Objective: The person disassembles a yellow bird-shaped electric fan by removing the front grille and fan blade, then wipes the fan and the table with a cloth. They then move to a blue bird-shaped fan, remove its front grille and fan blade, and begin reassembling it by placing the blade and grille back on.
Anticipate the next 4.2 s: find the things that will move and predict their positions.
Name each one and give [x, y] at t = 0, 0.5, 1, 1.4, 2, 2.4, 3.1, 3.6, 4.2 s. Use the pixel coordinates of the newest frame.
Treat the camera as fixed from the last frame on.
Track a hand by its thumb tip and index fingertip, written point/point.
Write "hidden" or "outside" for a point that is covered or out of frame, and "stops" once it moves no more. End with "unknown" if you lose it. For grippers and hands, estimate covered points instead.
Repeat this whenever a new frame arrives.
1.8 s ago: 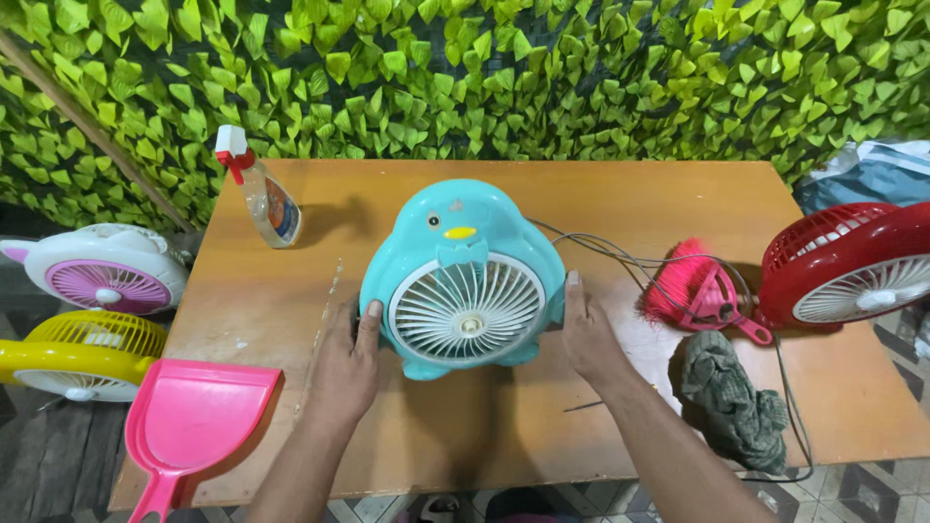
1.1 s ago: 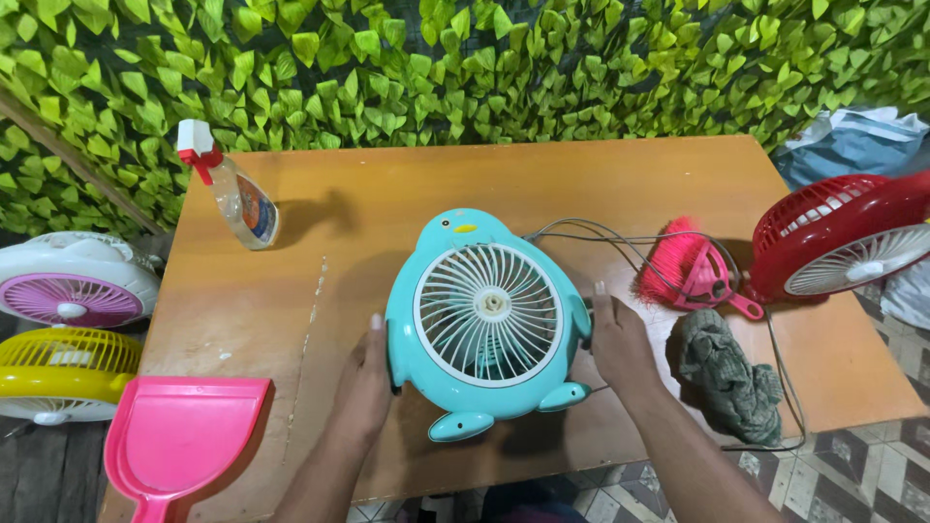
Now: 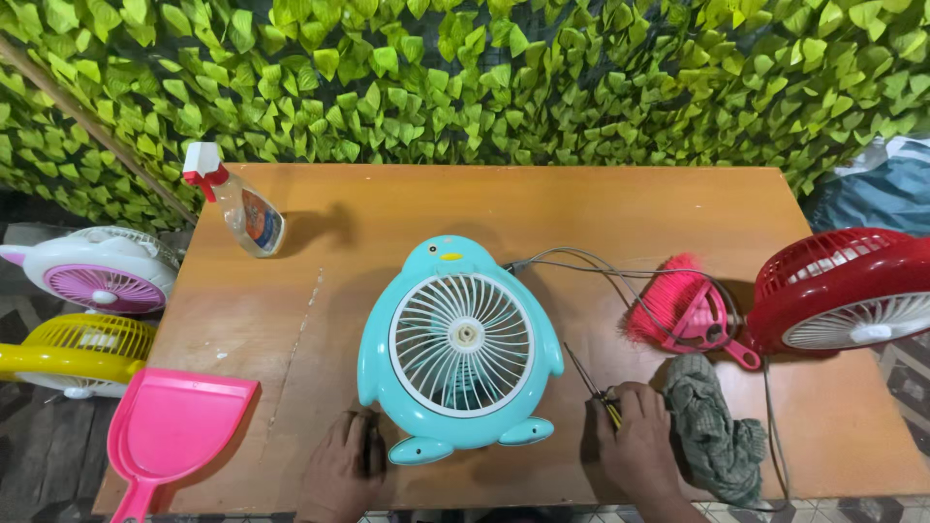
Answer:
yellow and black screwdriver: [604, 401] [621, 398] [676, 320] [566, 274] [512, 275] [509, 272] hidden hidden hidden
left hand: [378, 434]/[371, 412] [358, 426]/[339, 404] [496, 356]/[460, 310] [495, 357]/[452, 307] stops
right hand: [598, 408]/[616, 392] [609, 401]/[619, 389] [672, 310]/[660, 321] [548, 279]/[543, 285] [501, 285]/[506, 282] [498, 278]/[503, 276] [469, 290]/[510, 295] [496, 311]/[492, 277] [491, 325]/[470, 271]

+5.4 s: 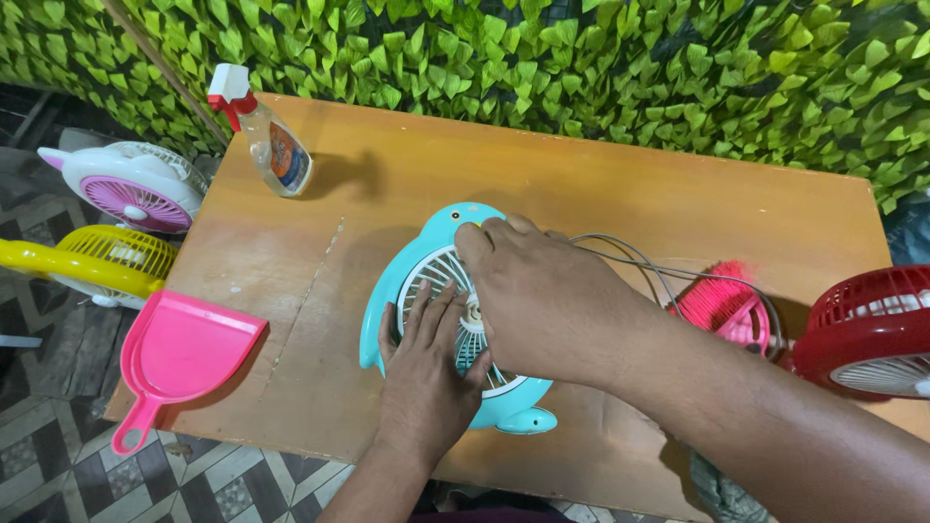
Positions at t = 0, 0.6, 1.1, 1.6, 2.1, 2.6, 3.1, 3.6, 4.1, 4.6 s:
turquoise bird-shaped fan: [459, 315] [468, 310] [471, 310] [471, 318] [471, 318] [471, 318] [472, 317] [473, 316] [483, 314] [483, 314]
yellow and black screwdriver: hidden hidden [555, 257] [699, 365] [683, 380] [699, 373] [586, 320] [576, 298] [608, 295] [643, 387]
small beige plastic ring: [474, 311] [481, 303] [489, 304] [314, 339] [189, 364] [199, 365] stops
flat off-white plastic washer: hidden hidden hidden [479, 311] [479, 311] [479, 311] [486, 311] [478, 310] [421, 287] [195, 348]
left hand: [491, 354]/[461, 291] [485, 321]/[477, 297] [488, 316]/[477, 293] [237, 348]/[225, 334] [197, 366]/[179, 363] [449, 362]/[443, 326] [481, 340]/[480, 302] [482, 329]/[474, 295] [414, 292]/[413, 282] [188, 348]/[176, 352]
right hand: [477, 345]/[476, 258] [496, 294]/[504, 262] [539, 267]/[552, 231] [703, 367]/[702, 362] [683, 377]/[689, 378] [723, 361]/[712, 379] [589, 304]/[579, 308] [589, 272]/[578, 297] [629, 285]/[616, 303] [658, 374]/[647, 389]

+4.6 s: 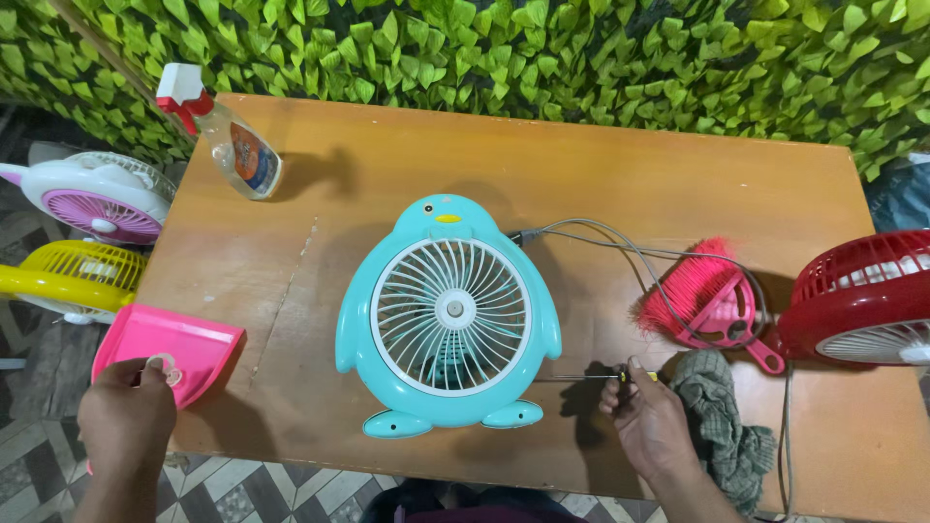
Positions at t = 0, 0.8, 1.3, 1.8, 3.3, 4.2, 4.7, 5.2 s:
round white fan grille: [453, 314] [453, 314] [434, 312] [300, 256] [290, 264] stops
yellow and black screwdriver: [622, 376] [638, 380] [498, 330] [604, 354] [547, 266] [533, 273] hidden hidden
left hand: [156, 365]/[144, 370] [326, 362]/[313, 337] [403, 364]/[372, 314] [256, 319]/[221, 283] [448, 319]/[444, 294] [443, 323]/[440, 297] stops
right hand: [636, 363]/[625, 378] [642, 347]/[635, 370] [478, 353]/[496, 304] [585, 352]/[599, 335] [560, 250]/[545, 266] [537, 258]/[531, 269] [478, 291]/[503, 281] [469, 325]/[451, 275]

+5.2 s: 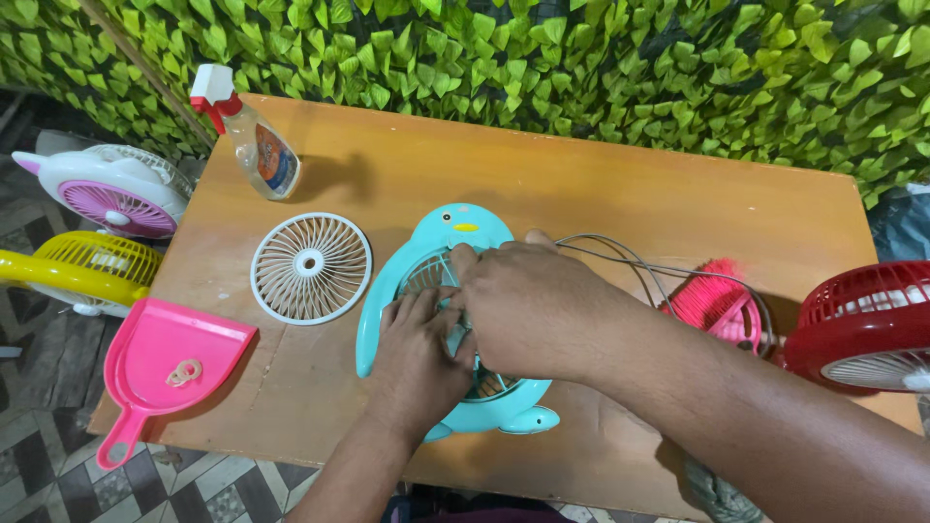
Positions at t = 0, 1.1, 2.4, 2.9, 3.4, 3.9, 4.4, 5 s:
yellow and black screwdriver: hidden hidden [505, 276] [660, 340] [626, 380] [640, 383] [548, 313] [512, 308]
left hand: [469, 333]/[464, 302] [481, 331]/[483, 295] [473, 324]/[472, 308] [485, 309]/[472, 303] [215, 342]/[209, 342] [210, 356]/[197, 349] [419, 339]/[426, 298] [418, 334]/[439, 308]
right hand: [496, 332]/[480, 282] [479, 328]/[480, 275] [492, 276]/[509, 253] [673, 327]/[665, 333] [639, 372]/[629, 375] [660, 379]/[656, 391] [548, 301]/[544, 311] [500, 299]/[514, 305]

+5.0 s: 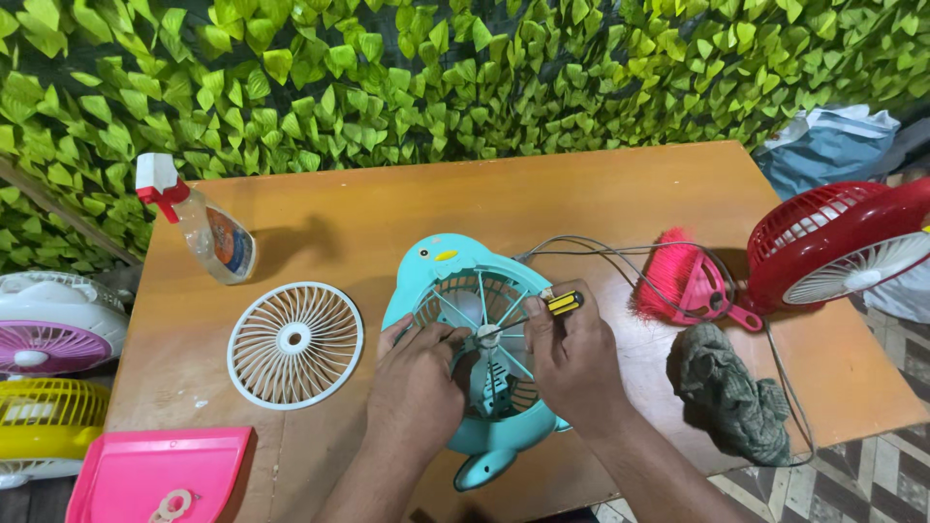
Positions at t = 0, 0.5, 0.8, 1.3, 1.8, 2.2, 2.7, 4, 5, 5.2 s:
yellow and black screwdriver: [543, 311] [501, 298] [501, 292] hidden hidden hidden hidden [472, 284] [668, 368] [659, 368]
small grey-white plastic hub: [487, 336] [487, 336] [487, 336] [487, 336] [487, 336] [485, 337] hidden hidden [164, 442] [159, 468]
left hand: [453, 366]/[466, 334] [446, 354]/[446, 315] [401, 346]/[381, 307] [413, 351]/[404, 305] [469, 363]/[466, 345] [471, 353]/[463, 343] [469, 350]/[462, 343] [474, 348]/[464, 339] [156, 453]/[144, 460] [152, 490]/[138, 493]
right hand: [531, 305]/[543, 309] [487, 312]/[505, 291] [479, 301]/[529, 303] [514, 326]/[517, 293] [521, 361]/[496, 290] [521, 342]/[487, 281] [485, 330]/[466, 273] [480, 304]/[474, 261] [688, 352]/[671, 358] [673, 355]/[658, 360]

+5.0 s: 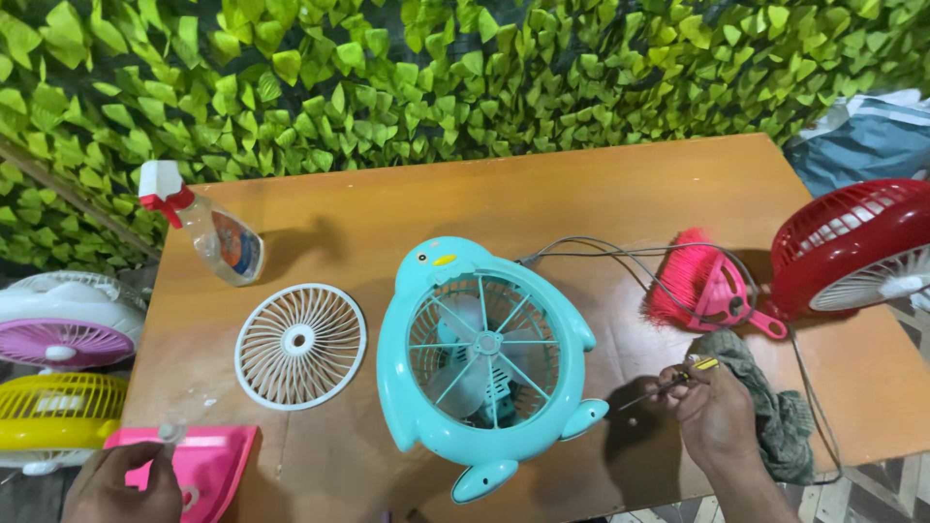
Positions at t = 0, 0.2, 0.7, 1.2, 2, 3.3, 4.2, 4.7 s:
turquoise bird-shaped fan: [482, 357] [482, 357] [482, 357] [483, 352] [474, 300] stops
yellow and black screwdriver: [682, 376] [672, 375] [654, 382] [619, 362] [537, 375] [617, 377] [629, 368] [623, 366]
small grey-white plastic hub: [171, 433] [172, 457] stops
left hand: [169, 442]/[157, 448] [167, 477]/[154, 479] [155, 468]/[121, 481] [400, 358]/[396, 370] [358, 269]/[398, 272] [380, 423]/[361, 381] [400, 436]/[381, 392] [409, 441]/[380, 399]
right hand: [704, 360]/[685, 365] [688, 362]/[672, 367] [645, 353]/[634, 361] [576, 312]/[574, 333] [528, 397]/[546, 334] [607, 384]/[602, 365] [610, 384]/[615, 350] [608, 380]/[612, 344]

